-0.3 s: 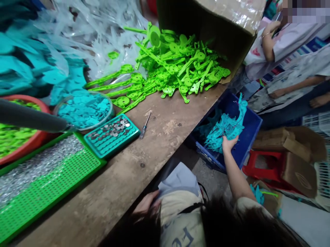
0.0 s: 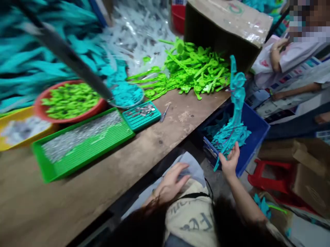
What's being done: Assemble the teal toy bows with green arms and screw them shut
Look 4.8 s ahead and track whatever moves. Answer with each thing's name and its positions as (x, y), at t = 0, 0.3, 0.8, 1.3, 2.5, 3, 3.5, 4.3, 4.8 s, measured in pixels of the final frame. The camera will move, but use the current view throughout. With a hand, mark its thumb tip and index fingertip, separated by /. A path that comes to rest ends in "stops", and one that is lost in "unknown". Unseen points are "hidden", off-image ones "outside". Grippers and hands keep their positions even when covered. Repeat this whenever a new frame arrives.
teal toy bow half with wires: (236, 115) (25, 207) (43, 163) (75, 144) (84, 145) (84, 145) (86, 145) (109, 164) (113, 162)
left hand: (188, 176)/(190, 168) (152, 185)/(145, 177) (99, 171)/(104, 167) (112, 159)/(119, 156) (118, 159)/(120, 154) (115, 158)/(122, 156) (119, 158)/(121, 153) (139, 195)/(137, 175) (77, 210)/(61, 213)
right hand: (218, 152)/(235, 144) (157, 198)/(142, 179) (148, 116)/(149, 115) (141, 121)/(144, 121) (110, 159)/(107, 161) (151, 112)/(153, 112) (113, 159)/(110, 161) (127, 152)/(124, 149) (144, 166)/(144, 159)

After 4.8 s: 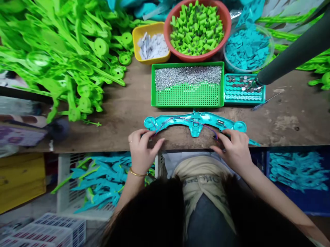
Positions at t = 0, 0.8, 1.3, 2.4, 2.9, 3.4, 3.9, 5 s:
left hand: (162, 139)/(155, 132) (147, 137)/(151, 134) (146, 127)/(150, 126) (159, 126)/(160, 123) (159, 126)/(160, 123) (160, 126)/(161, 124) (160, 130)/(164, 128) (181, 98)/(183, 96)
right hand: (214, 144)/(217, 138) (226, 131)/(227, 124) (224, 131)/(227, 126) (228, 127)/(230, 123) (230, 125)/(233, 122) (232, 127)/(233, 122) (232, 129)/(234, 124) (192, 92)/(189, 91)

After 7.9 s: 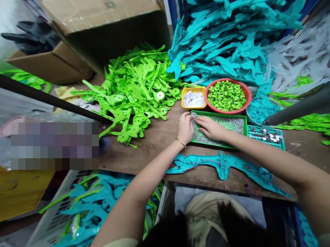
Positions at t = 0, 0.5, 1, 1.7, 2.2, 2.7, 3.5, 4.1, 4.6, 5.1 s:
left hand: (190, 121)/(195, 118) (190, 121)/(194, 115) (183, 117)/(187, 115) (188, 126)/(191, 127) (190, 118)/(191, 117) (190, 120)/(191, 117) (203, 127)/(204, 120) (196, 127)/(202, 124) (190, 127)/(197, 120) (188, 124)/(193, 118)
right hand: (201, 130)/(196, 122) (202, 133)/(196, 128) (201, 135)/(201, 124) (200, 140)/(196, 134) (198, 137)/(195, 123) (200, 134)/(196, 123) (221, 132)/(228, 120) (209, 134)/(211, 123) (216, 140)/(219, 131) (211, 132)/(207, 125)

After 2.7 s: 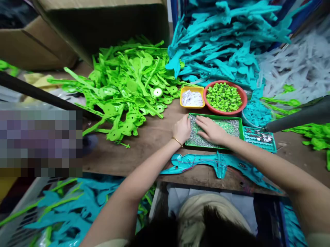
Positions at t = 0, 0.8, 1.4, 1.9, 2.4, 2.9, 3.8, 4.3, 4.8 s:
left hand: (189, 118)/(189, 115) (201, 126)/(202, 119) (195, 126)/(200, 123) (189, 126)/(196, 118) (187, 122)/(193, 116) (187, 122)/(193, 117) stops
right hand: (199, 133)/(195, 121) (219, 132)/(225, 120) (207, 133)/(208, 122) (214, 139)/(217, 130) (209, 131)/(205, 124) (212, 138)/(207, 128) (213, 133)/(210, 124) (200, 150)/(195, 140) (204, 141)/(203, 139)

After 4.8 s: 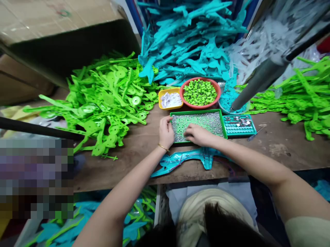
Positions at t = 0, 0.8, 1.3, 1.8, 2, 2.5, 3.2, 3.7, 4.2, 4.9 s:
left hand: (169, 123)/(173, 120) (171, 123)/(175, 122) (170, 123)/(175, 122) (170, 123)/(175, 123) (170, 124)/(176, 123) (170, 123)/(176, 123) (171, 124)/(176, 123) (171, 126)/(176, 125) stops
right hand: (189, 137)/(188, 136) (211, 132)/(207, 129) (210, 133)/(207, 132) (207, 136)/(205, 136) (203, 128)/(202, 121) (209, 132)/(209, 128) (206, 135)/(206, 129) (211, 137)/(212, 131) (204, 132)/(202, 132) (209, 139)/(204, 130)

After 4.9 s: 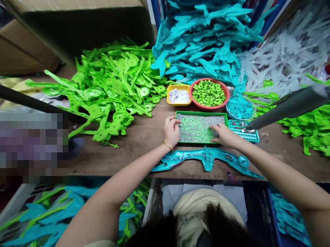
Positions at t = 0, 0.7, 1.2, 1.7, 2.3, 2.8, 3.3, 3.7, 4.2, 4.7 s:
left hand: (175, 124)/(181, 123) (175, 124)/(181, 124) (175, 124)/(181, 124) (172, 120)/(175, 117) (173, 121)/(176, 118) stops
right hand: (211, 140)/(207, 131) (191, 144)/(185, 137) (201, 138)/(199, 138) (177, 137)/(176, 131) (188, 138)/(182, 137) (193, 140)/(186, 139) (190, 137)/(184, 126) (182, 129)/(179, 121) (208, 130)/(208, 120) (205, 130)/(209, 121)

